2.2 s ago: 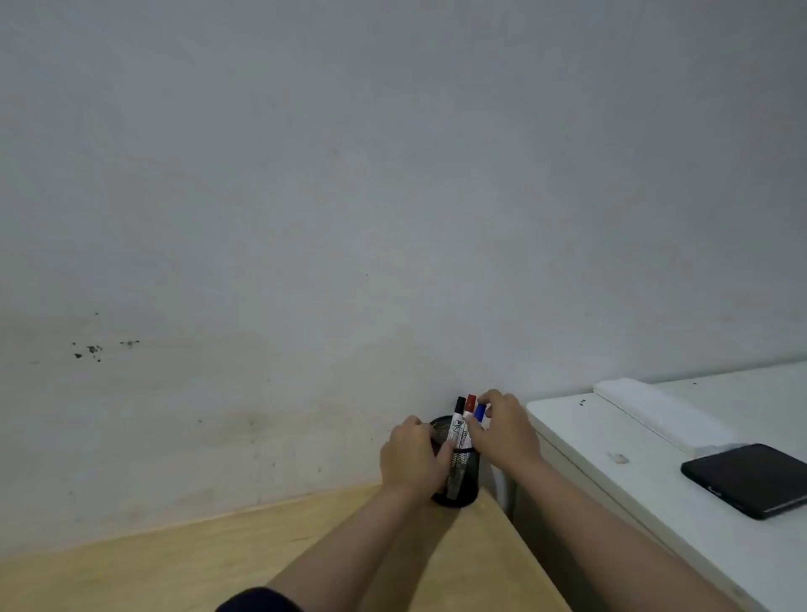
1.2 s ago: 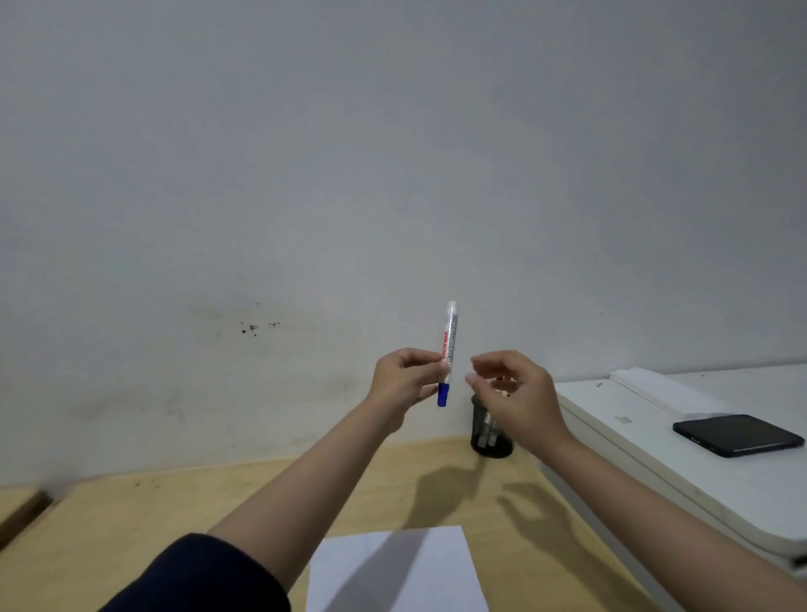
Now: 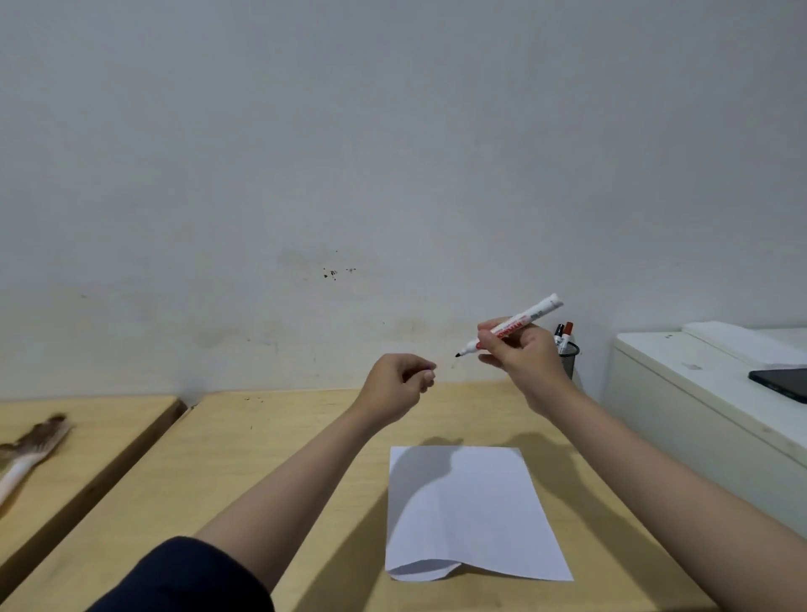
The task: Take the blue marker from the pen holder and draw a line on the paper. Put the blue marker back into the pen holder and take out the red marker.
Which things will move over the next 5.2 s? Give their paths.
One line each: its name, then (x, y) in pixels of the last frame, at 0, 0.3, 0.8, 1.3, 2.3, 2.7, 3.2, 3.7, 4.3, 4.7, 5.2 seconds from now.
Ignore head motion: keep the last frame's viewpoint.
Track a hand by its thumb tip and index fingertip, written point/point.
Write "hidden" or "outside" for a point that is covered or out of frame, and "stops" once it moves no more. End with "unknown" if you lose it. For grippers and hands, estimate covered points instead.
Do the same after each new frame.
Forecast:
blue marker: (509, 326) (490, 350) (461, 377) (429, 411) (422, 425) (447, 418) (458, 392) (478, 382) (493, 381) (500, 366) (588, 291)
blue marker cap: (419, 387) (399, 400) (399, 429) (396, 423) (396, 423) (396, 423) (412, 404) (426, 383) (436, 382) (476, 365) (605, 274)
left hand: (425, 372)/(433, 370) (401, 410)/(403, 392) (388, 436)/(387, 416) (396, 474)/(394, 469) (397, 472)/(395, 469) (398, 460)/(386, 467) (405, 403)/(408, 401) (422, 382)/(429, 378) (430, 382)/(436, 378) (471, 360)/(468, 356) (549, 319)/(539, 323)
right hand: (481, 333)/(480, 330) (469, 358)/(468, 357) (438, 386)/(443, 391) (395, 411)/(410, 421) (400, 441)/(411, 441) (418, 406)/(428, 416) (429, 391)/(430, 383) (441, 385)/(440, 379) (452, 385)/(449, 376) (494, 380)/(494, 364) (597, 293)/(609, 258)

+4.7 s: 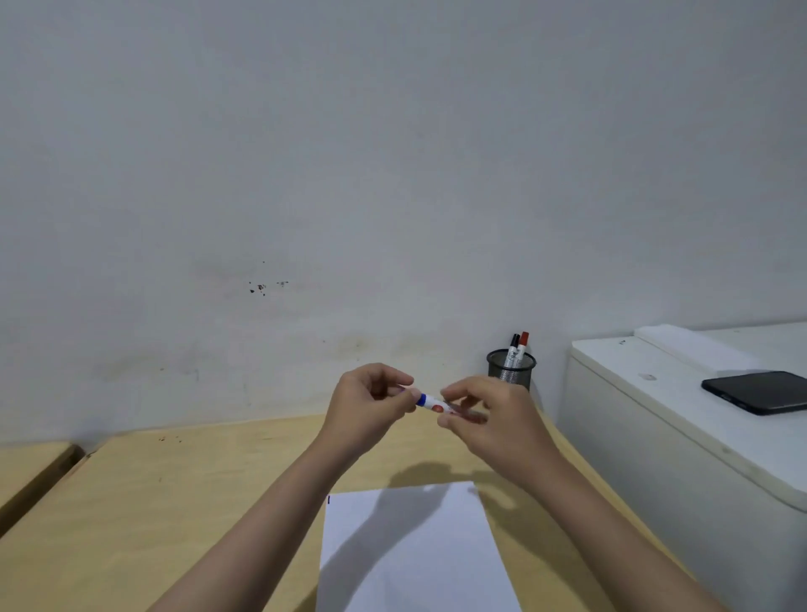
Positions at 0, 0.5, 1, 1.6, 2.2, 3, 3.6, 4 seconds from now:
blue marker: (444, 408) (543, 315) (520, 367) (507, 365) stops
red marker: (518, 360) (518, 360) (518, 360) (510, 351) (492, 325) (458, 379) (478, 391) (455, 428)
blue marker cap: (420, 399) (560, 284) (531, 344) (517, 342) stops
red marker cap: (523, 338) (523, 338) (523, 338) (517, 325) (469, 368) (401, 408) (345, 436) (325, 478)
left hand: (414, 392)/(411, 387) (503, 334)/(493, 338) (509, 353)/(494, 355) (498, 339)/(494, 360) (484, 341)/(494, 342) (403, 414)/(409, 413) (345, 444)/(353, 432) (314, 493)/(330, 478)
right hand: (441, 417)/(441, 397) (551, 304)/(564, 267) (521, 352)/(529, 338) (509, 329)/(512, 319) (492, 341)/(506, 322) (425, 386)/(429, 387) (446, 400)/(445, 384) (424, 434)/(426, 423)

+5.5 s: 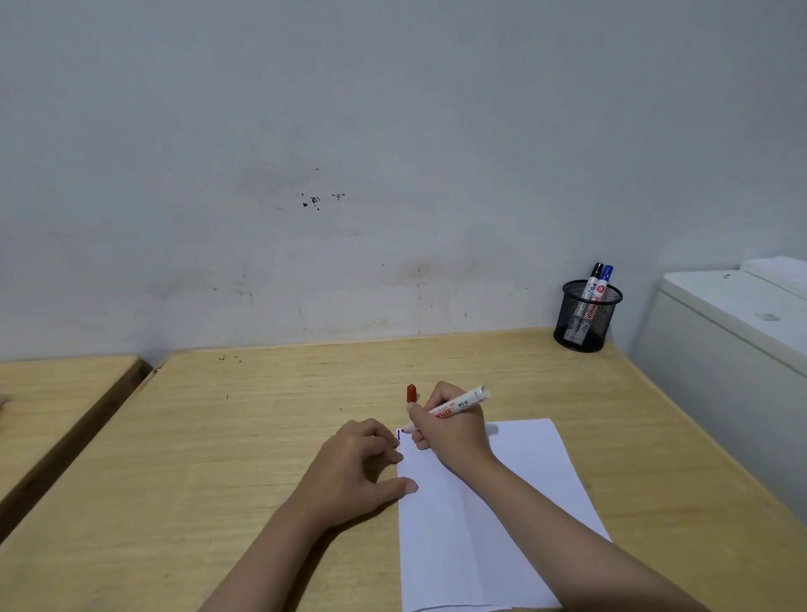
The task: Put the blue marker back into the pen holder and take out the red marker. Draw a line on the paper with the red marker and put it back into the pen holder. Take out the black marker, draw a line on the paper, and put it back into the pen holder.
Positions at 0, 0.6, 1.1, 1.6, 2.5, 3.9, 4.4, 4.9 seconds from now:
red marker: (448, 409) (447, 407) (473, 402) (499, 368) (605, 303) (634, 265) (605, 303) (605, 303)
black marker: (585, 299) (585, 299) (585, 299) (585, 299) (585, 299) (585, 299) (600, 288) (603, 284)
red marker cap: (411, 394) (411, 394) (411, 394) (430, 371) (521, 316) (640, 242) (626, 255) (613, 268)
left hand: (416, 485)/(404, 459) (416, 484)/(406, 458) (402, 415)/(397, 417) (426, 368)/(430, 362) (513, 316)/(521, 312) (594, 289)/(578, 289) stops
right hand: (411, 407)/(430, 417) (411, 414)/(427, 419) (428, 384)/(441, 393) (458, 352)/(462, 351) (542, 306)/(544, 299) (629, 264)/(642, 236) (602, 265)/(604, 263) (597, 261)/(601, 263)

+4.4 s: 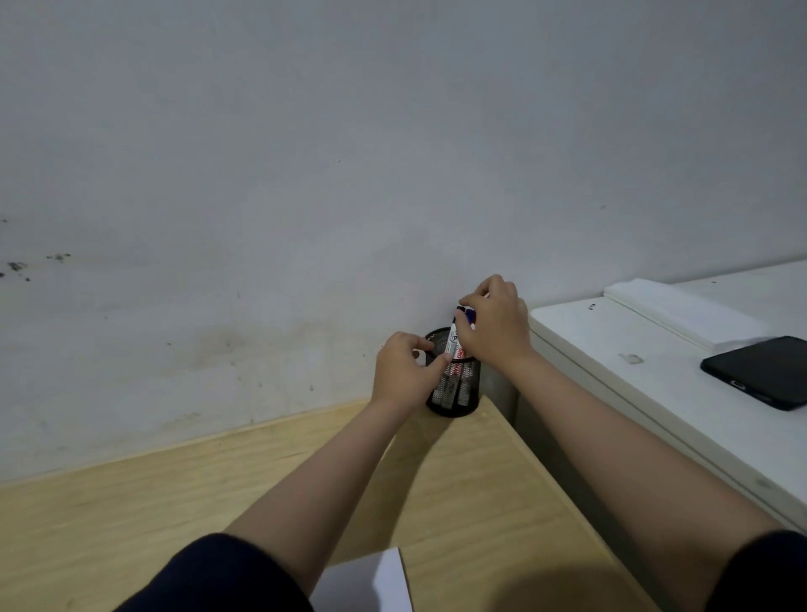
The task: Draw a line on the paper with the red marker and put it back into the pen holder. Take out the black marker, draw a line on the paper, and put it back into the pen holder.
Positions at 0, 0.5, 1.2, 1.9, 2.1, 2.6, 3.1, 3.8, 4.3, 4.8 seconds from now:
black marker: (450, 347) (444, 349) (325, 458) (247, 490) (264, 494) (308, 475) (313, 520) (224, 573) (237, 576) (237, 576)
red marker cap: (481, 300) (469, 314) stops
black marker cap: (460, 310) (450, 314) (326, 521) (150, 611) outside (128, 576) (173, 553) (136, 595) stops
left hand: (449, 351)/(434, 345) (449, 348)/(430, 340) (329, 467)/(334, 443) outside outside (133, 580)/(145, 556) (179, 560)/(190, 523) outside outside outside
right hand: (461, 311)/(465, 306) (449, 310)/(453, 312) (328, 531)/(332, 510) (154, 544)/(157, 545) (164, 558)/(169, 576) (230, 515)/(208, 527) (234, 585)/(222, 590) outside outside outside

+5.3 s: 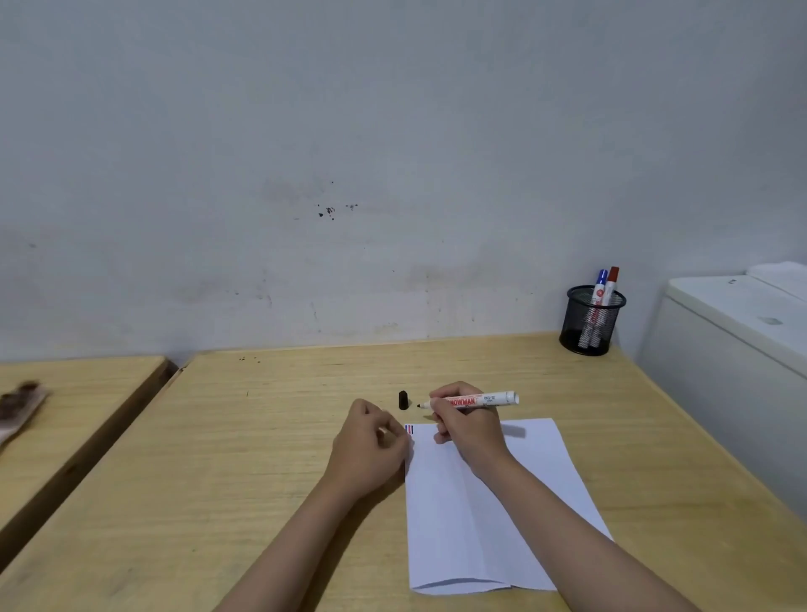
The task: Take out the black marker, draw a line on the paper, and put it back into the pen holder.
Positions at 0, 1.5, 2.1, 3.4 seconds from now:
black marker: (470, 401) (511, 362) (507, 348) (610, 306)
black marker cap: (403, 400) (445, 366) (475, 341) (620, 276)
left hand: (407, 433)/(405, 436) (437, 366)/(444, 368) (468, 334)/(474, 340) (602, 294)/(582, 295)
right hand: (434, 404)/(431, 401) (461, 366)/(459, 362) (506, 355)/(507, 330) (606, 296)/(621, 267)

